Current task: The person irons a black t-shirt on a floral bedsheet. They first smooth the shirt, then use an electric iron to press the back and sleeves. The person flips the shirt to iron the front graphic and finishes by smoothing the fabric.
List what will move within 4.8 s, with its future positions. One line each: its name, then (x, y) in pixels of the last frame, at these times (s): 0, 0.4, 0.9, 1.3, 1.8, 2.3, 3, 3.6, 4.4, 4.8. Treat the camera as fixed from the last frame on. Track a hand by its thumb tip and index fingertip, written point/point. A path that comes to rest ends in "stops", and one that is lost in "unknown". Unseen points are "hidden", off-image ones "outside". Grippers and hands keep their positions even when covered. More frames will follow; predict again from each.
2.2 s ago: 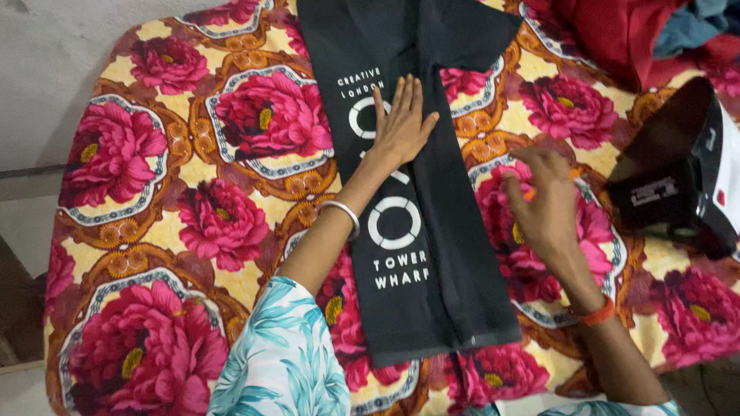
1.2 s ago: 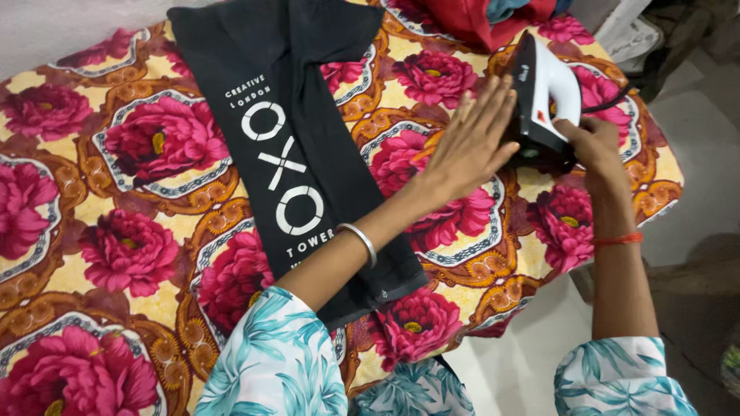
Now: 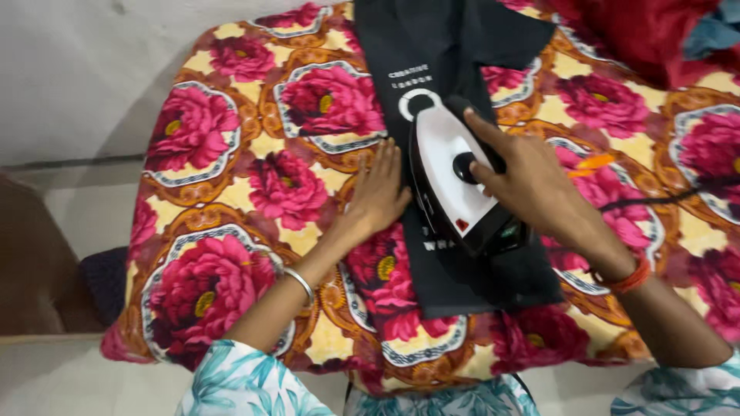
black and white electric iron: (465, 176) (425, 141) (414, 116) (406, 97) (403, 96) (401, 70) (383, 17) (389, 8) (429, 13) (437, 21)
left hand: (408, 190)/(393, 149) (404, 202)/(383, 157) (405, 202)/(381, 159) (406, 203)/(377, 157) (406, 213)/(395, 170) (386, 129)/(381, 121) (400, 110)/(378, 82) (393, 102)/(380, 70) (397, 108)/(381, 79) (396, 108)/(381, 79)
right hand: (474, 169)/(470, 108) (427, 131)/(419, 80) (424, 114)/(412, 62) (413, 90)/(403, 43) (414, 91)/(404, 48) (410, 66)/(399, 24) (389, 16)/outside (394, 2)/outside (441, 8)/outside (450, 20)/outside

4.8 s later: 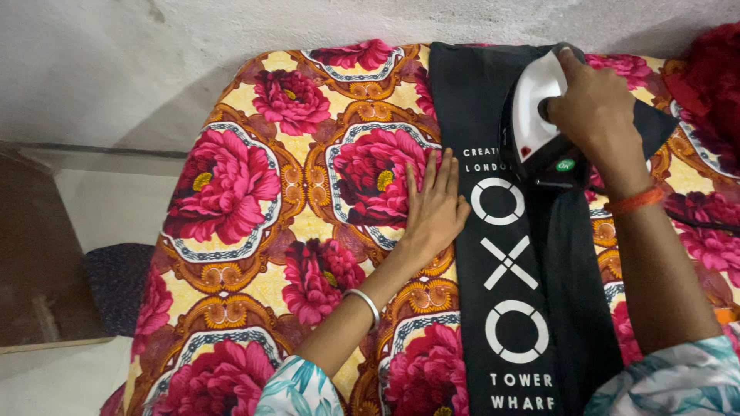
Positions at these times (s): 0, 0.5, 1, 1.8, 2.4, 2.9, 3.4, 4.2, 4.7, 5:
black and white electric iron: (546, 118) (537, 119) (522, 170) (519, 297) (524, 380) outside outside (514, 385) (505, 307) (509, 398)
left hand: (463, 198)/(451, 159) (460, 200)/(449, 161) (453, 185)/(448, 158) (458, 220)/(455, 198) (471, 230)/(474, 206) (464, 236)/(469, 208) (462, 239)/(462, 206) (448, 238)/(451, 204) (436, 236)/(436, 194) (443, 226)/(441, 195)
right hand: (554, 105)/(566, 47) (542, 107)/(552, 51) (524, 158)/(531, 99) (524, 279)/(531, 218) (532, 356)/(537, 288) outside/(549, 354) outside/(546, 351) (527, 377)/(533, 306) (512, 303)/(514, 238) (519, 408)/(522, 332)

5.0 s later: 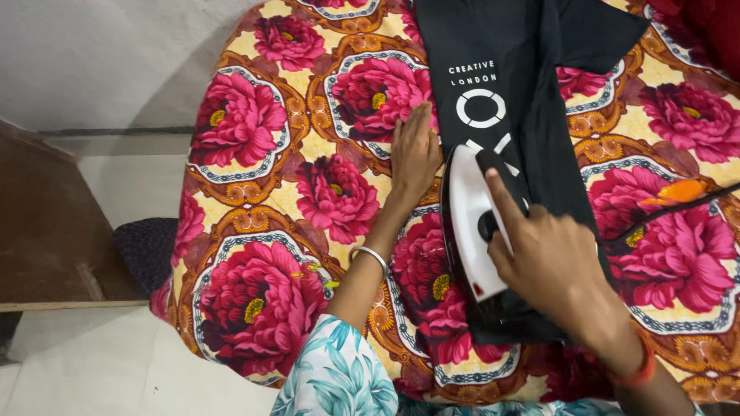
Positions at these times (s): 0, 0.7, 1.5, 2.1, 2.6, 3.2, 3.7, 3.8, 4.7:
black and white electric iron: (489, 229) (732, 237) (573, 50) outside outside (510, 9) (493, 25) (487, 28) (457, 4)
left hand: (430, 131)/(426, 103) (502, 159)/(506, 149) (454, 106)/(452, 74) (424, 46)/(419, 20) (421, 47)/(416, 23) (421, 42)/(415, 17) (422, 41)/(415, 16) (421, 41)/(414, 17) (414, 52)/(404, 15)
right hand: (498, 235)/(495, 173) outside (596, 47)/outside outside outside outside (495, 13)/outside (491, 14)/outside outside

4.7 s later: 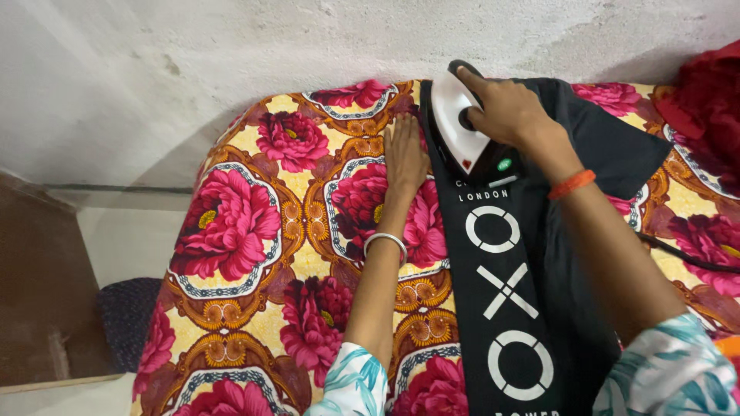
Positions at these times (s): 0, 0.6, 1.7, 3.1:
black and white electric iron: (467, 125) (473, 136) (479, 170) (499, 288)
left hand: (420, 151)/(412, 115) (417, 149)/(410, 117) (426, 144)/(425, 124) (436, 247)/(436, 219)
right hand: (470, 112)/(459, 64) (475, 123)/(464, 73) (482, 153)/(478, 101) (505, 273)/(499, 211)

